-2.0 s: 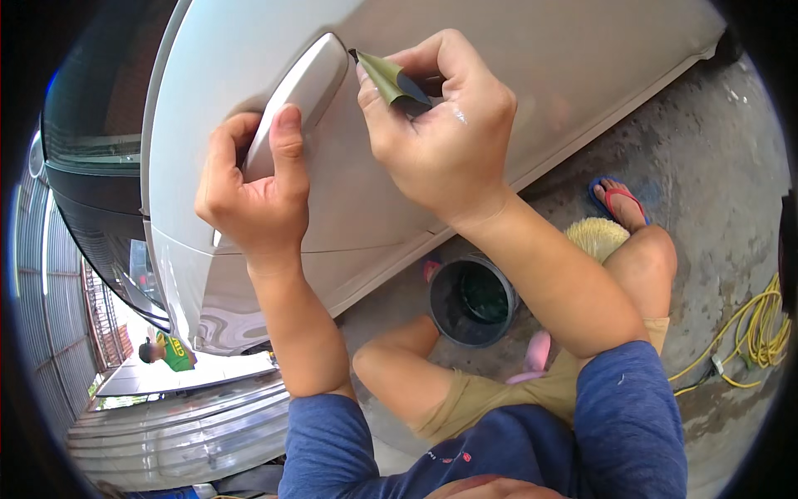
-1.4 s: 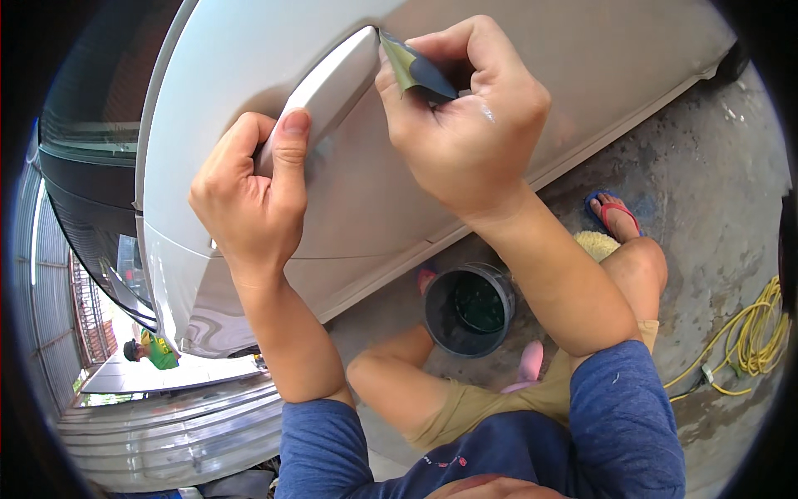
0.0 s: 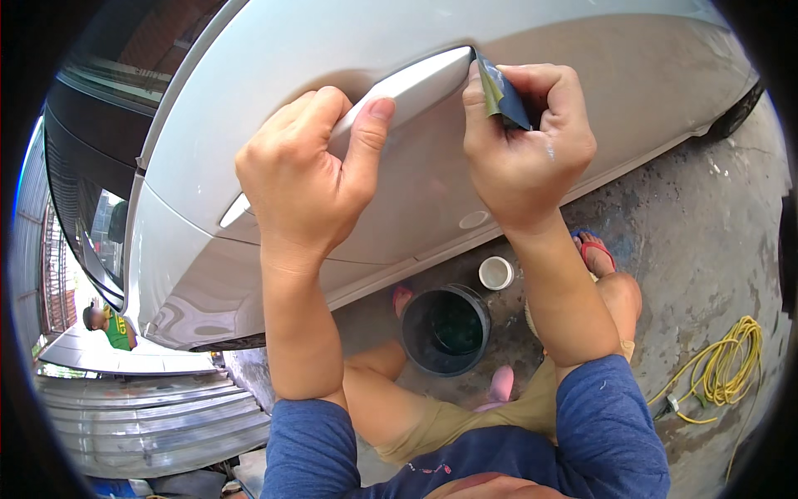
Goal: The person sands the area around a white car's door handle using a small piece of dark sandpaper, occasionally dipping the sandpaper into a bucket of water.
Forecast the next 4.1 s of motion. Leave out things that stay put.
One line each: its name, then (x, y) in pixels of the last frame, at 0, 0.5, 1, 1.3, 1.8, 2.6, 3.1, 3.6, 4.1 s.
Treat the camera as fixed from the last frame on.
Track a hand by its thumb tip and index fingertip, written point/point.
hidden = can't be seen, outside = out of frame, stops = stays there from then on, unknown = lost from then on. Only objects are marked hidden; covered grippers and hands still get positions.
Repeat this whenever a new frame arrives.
dark folded sandpaper: (503, 96) (485, 191) (481, 266) (510, 286) (540, 238) (515, 170) (530, 127) (534, 129) (538, 130)
white car door handle: (374, 106) (351, 127) (351, 127) (351, 127) (351, 127) (351, 127) (376, 107) stops
left hand: (391, 102)/(343, 136) (401, 186)/(359, 156) (423, 245)/(437, 235) (445, 258)/(456, 252) (466, 225)/(460, 224) (399, 114)/(364, 116) (405, 99)/(368, 103) (396, 99)/(358, 111) (400, 99)/(360, 109)
right hand: (468, 83)/(502, 78) (461, 174)/(473, 141) (485, 246)/(469, 241) (494, 283)/(482, 265) (504, 236)/(500, 227) (520, 91)/(524, 89) (509, 52)/(515, 52) (500, 40)/(517, 40) (509, 39)/(524, 43)

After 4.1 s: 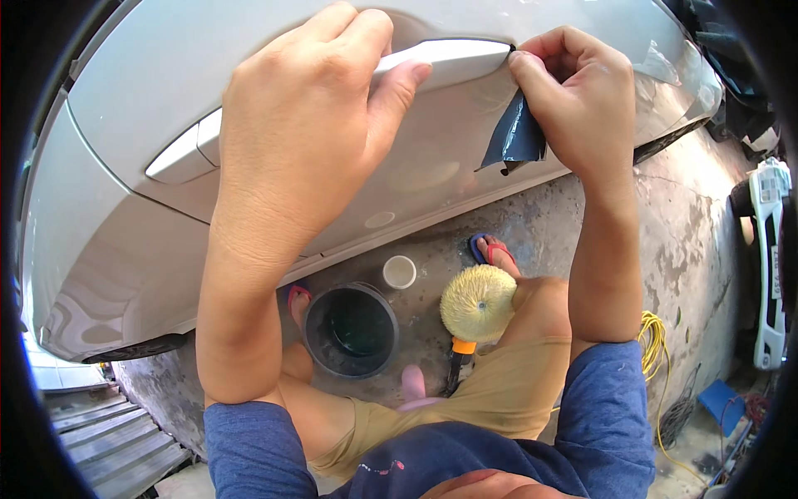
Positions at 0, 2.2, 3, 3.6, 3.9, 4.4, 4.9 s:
dark folded sandpaper: (515, 133) (458, 147) (497, 135) (519, 133) (513, 136) (540, 127) (530, 134)
white car door handle: (378, 70) (311, 80) stops
left hand: (430, 68)/(376, 64) (395, 112)/(376, 81) (252, 377)/(246, 374) stops
right hand: (520, 53)/(524, 60) (457, 93)/(447, 97) (497, 89)/(470, 80) (483, 92)/(472, 91) (482, 95)/(468, 96) (510, 87)/(495, 87) (506, 88)/(486, 84)

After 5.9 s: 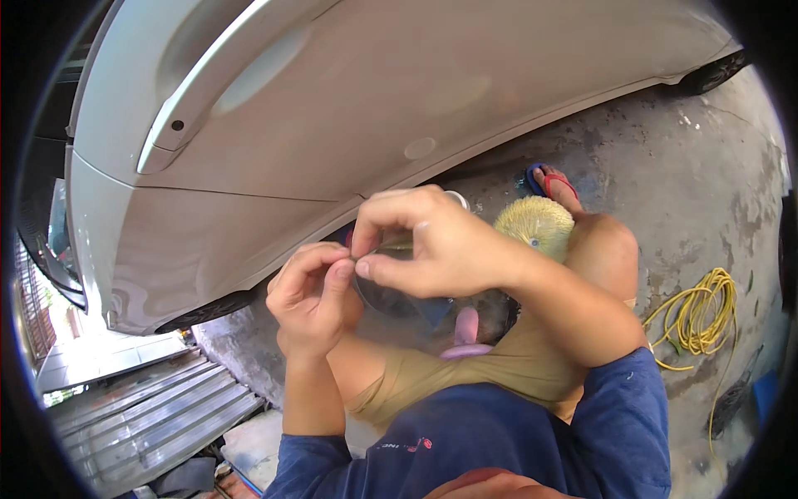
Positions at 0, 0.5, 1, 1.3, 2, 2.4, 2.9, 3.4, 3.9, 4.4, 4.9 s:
dark folded sandpaper: (409, 268) (453, 209) (440, 194) (441, 185) (431, 151) (467, 146) (461, 115) outside outside outside outside
left hand: (345, 262)/(338, 250) (397, 189)/(393, 171) (398, 180)/(385, 156) (398, 175)/(406, 155) (393, 147)/(391, 144) (381, 132)/(389, 120) (386, 107)/(373, 106) (289, 10)/(237, 11) (282, 19)/(232, 25) stops
right hand: (368, 274)/(370, 251) (421, 191)/(419, 173) (434, 179)/(426, 157) (451, 167)/(445, 166) (438, 143)/(441, 100) (432, 150)/(430, 121) (416, 125)/(417, 101) outside outside outside outside

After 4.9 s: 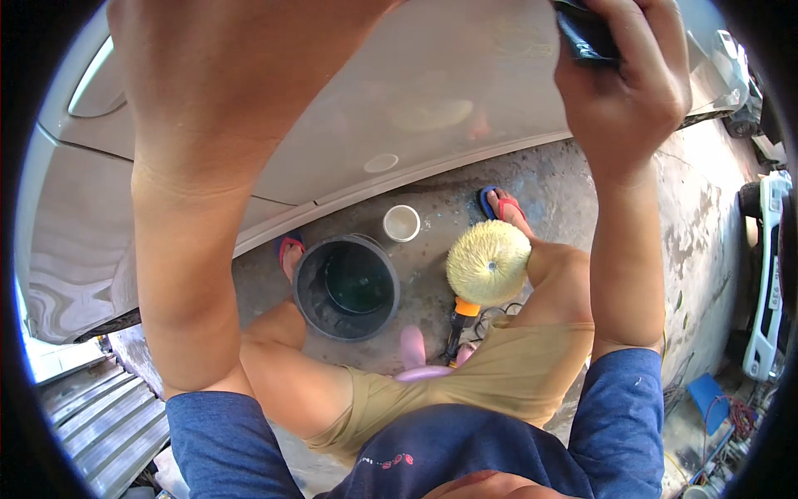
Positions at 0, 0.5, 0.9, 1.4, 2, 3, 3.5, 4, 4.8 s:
dark folded sandpaper: (586, 32) (591, 31) (560, 28) (548, 27) (567, 28) (533, 159) (572, 13) (562, 9) (570, 3)
right hand: (568, 6)/outside (561, 3)/outside outside outside (551, 1)/outside (519, 137)/(523, 134) outside/(564, 6) outside outside

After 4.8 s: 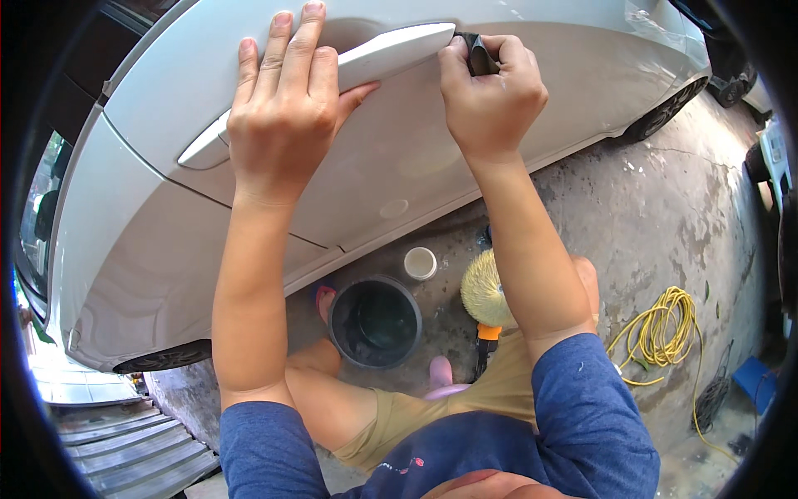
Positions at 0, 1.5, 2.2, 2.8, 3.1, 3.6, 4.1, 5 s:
dark folded sandpaper: (478, 54) (467, 62) (471, 65) (466, 56) (465, 64) (468, 58) (470, 53) (491, 83)
right hand: (455, 45)/(475, 52) (449, 49)/(461, 56) (454, 52)/(467, 59) (449, 47)/(460, 51) (447, 50)/(461, 54) (451, 45)/(463, 53) (454, 38)/(466, 47) (478, 69)/(487, 76)

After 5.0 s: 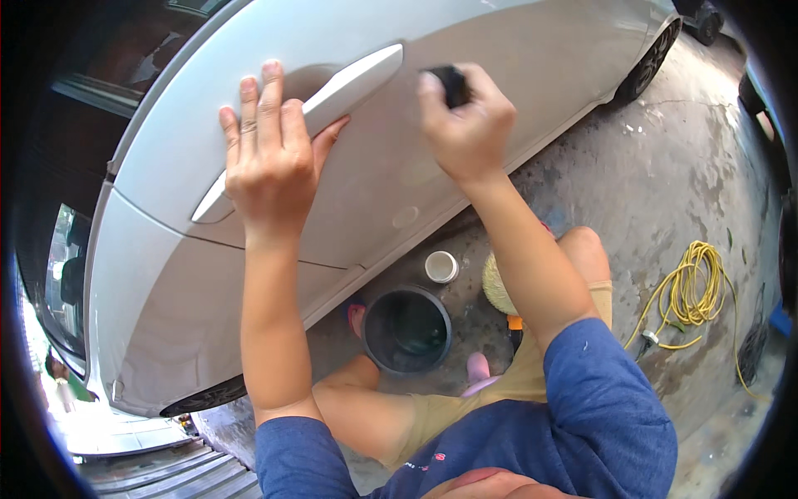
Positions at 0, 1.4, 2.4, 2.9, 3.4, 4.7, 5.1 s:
dark folded sandpaper: (448, 85) (464, 220) (450, 282) (431, 300) (445, 298) (275, 105) (272, 122)
left hand: (339, 117)/(290, 109) (345, 402)/(322, 403) (327, 345)/(313, 347) (312, 337)/(311, 338) (301, 329)/(301, 329) (282, 172)/(321, 116) (347, 181)/(341, 103)
right hand: (430, 75)/(442, 79) (455, 223)/(458, 218) (446, 290)/(444, 285) (434, 312)/(430, 295) (447, 310)/(445, 295) (266, 109)/(248, 107) (272, 119)/(240, 123)

